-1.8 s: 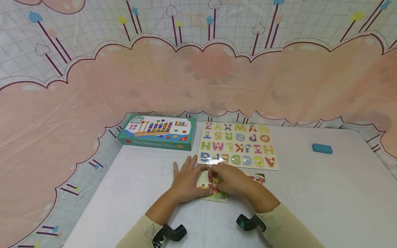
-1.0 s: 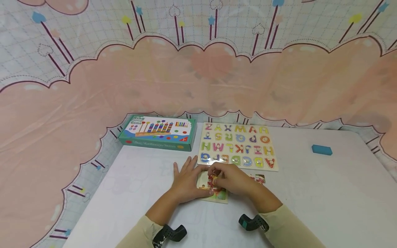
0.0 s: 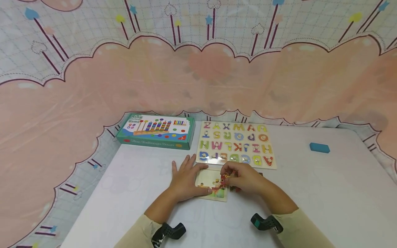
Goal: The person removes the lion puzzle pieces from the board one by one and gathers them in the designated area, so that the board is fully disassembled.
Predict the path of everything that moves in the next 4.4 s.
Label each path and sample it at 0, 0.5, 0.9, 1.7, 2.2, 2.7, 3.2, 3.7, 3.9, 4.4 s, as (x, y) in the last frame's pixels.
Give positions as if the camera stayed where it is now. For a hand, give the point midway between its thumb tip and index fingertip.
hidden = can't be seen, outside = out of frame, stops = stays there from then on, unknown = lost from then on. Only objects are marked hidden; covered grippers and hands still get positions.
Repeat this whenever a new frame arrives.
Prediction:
red lion mane puzzle piece: (224, 181) (234, 184) (240, 185) (247, 189) stops
right hand: (219, 179) (228, 180) (236, 182) (241, 184) (240, 185) (241, 185) (242, 181) (238, 181) (236, 180) (235, 179)

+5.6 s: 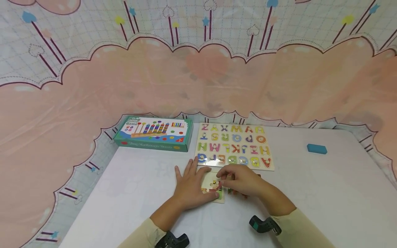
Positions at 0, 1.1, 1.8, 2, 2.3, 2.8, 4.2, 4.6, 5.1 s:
cream lion tail puzzle piece: (216, 185) (216, 184) (216, 183) (216, 183) (218, 182) (228, 183) (257, 190) stops
right hand: (215, 181) (212, 184) (212, 185) (212, 184) (212, 180) (223, 182) (251, 191) stops

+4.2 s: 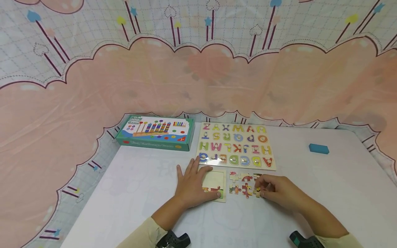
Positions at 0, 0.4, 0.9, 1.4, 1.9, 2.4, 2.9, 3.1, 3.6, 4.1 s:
left hand: (211, 180) (211, 180) (211, 180) (212, 181) (203, 181) (196, 182) stops
right hand: (252, 191) (251, 190) (251, 190) (250, 186) (241, 184) (220, 182) (200, 186) stops

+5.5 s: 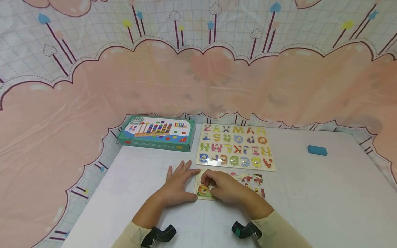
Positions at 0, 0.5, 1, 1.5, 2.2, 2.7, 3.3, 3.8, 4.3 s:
lion face corner puzzle piece: (203, 190) (203, 190) (205, 191) (203, 190) (218, 187) (233, 195) (234, 201) stops
right hand: (202, 188) (199, 187) (199, 188) (200, 186) (215, 181) (229, 189) (229, 197) (231, 197) (228, 194)

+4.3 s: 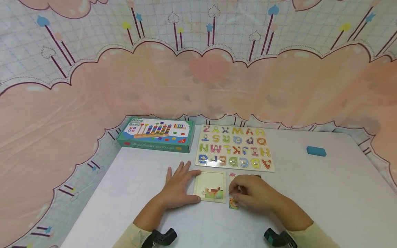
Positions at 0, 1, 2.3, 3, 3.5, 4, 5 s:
green and orange lion body puzzle piece: (210, 194) (210, 194) (209, 193) (210, 192) (210, 190) (218, 191) (236, 199)
right hand: (227, 194) (205, 184) (208, 192) (205, 191) (205, 188) (213, 186) (231, 196)

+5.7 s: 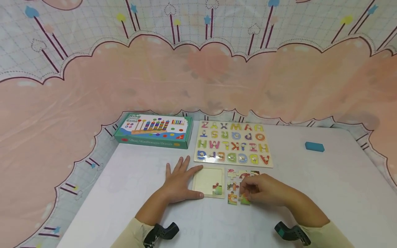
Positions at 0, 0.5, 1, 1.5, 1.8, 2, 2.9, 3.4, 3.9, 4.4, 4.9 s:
right hand: (239, 196) (239, 198) (237, 198) (237, 194) (238, 189) (237, 188) (222, 185) (215, 188) stops

